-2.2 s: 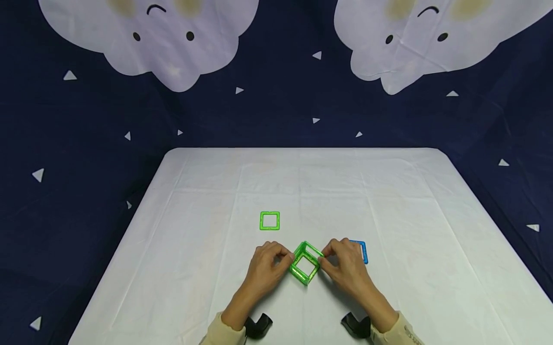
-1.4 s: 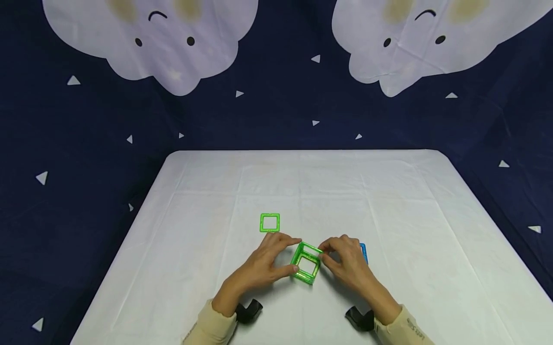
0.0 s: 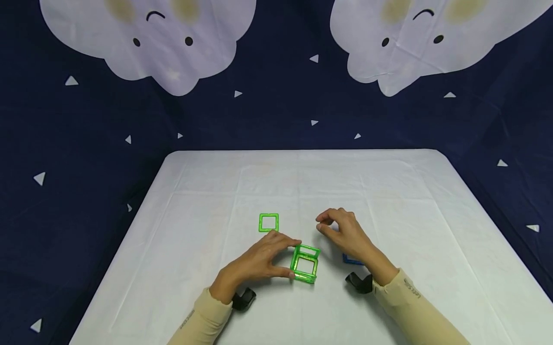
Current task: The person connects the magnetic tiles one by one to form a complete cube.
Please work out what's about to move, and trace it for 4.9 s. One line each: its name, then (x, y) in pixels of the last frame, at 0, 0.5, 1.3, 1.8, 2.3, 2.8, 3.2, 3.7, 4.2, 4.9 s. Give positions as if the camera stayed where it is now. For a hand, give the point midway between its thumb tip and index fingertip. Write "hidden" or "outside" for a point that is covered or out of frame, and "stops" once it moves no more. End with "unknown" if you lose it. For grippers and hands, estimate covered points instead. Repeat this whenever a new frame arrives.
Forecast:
green square magnetic tile: (269, 222) (269, 222) (269, 222) (269, 222) (267, 222) (269, 220) (273, 220) (279, 218) (293, 212) (311, 216)
right hand: (318, 225) (302, 211) (280, 212) (276, 216) (275, 219) (278, 218) (283, 215) (288, 214) (302, 211) (322, 221)

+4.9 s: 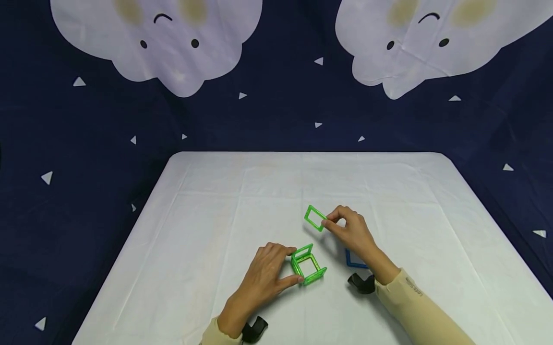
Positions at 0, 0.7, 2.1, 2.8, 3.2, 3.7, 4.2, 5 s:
green square magnetic tile: (315, 218) (324, 235) (321, 256) stops
right hand: (325, 223) (335, 244) (331, 266) (328, 257) (332, 256) (350, 251) (362, 253) (365, 256)

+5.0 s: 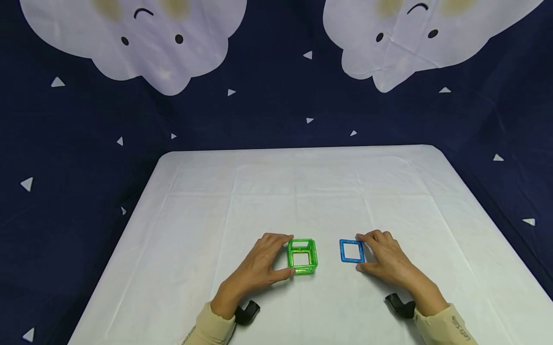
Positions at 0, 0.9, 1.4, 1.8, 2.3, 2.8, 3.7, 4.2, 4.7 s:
blue square magnetic tile: (352, 251) (351, 252) (349, 248) (342, 240) (330, 238) (317, 241) (303, 248) stops
right hand: (358, 251) (359, 253) (358, 251) (351, 244) (338, 242) (326, 245) (312, 251) stops

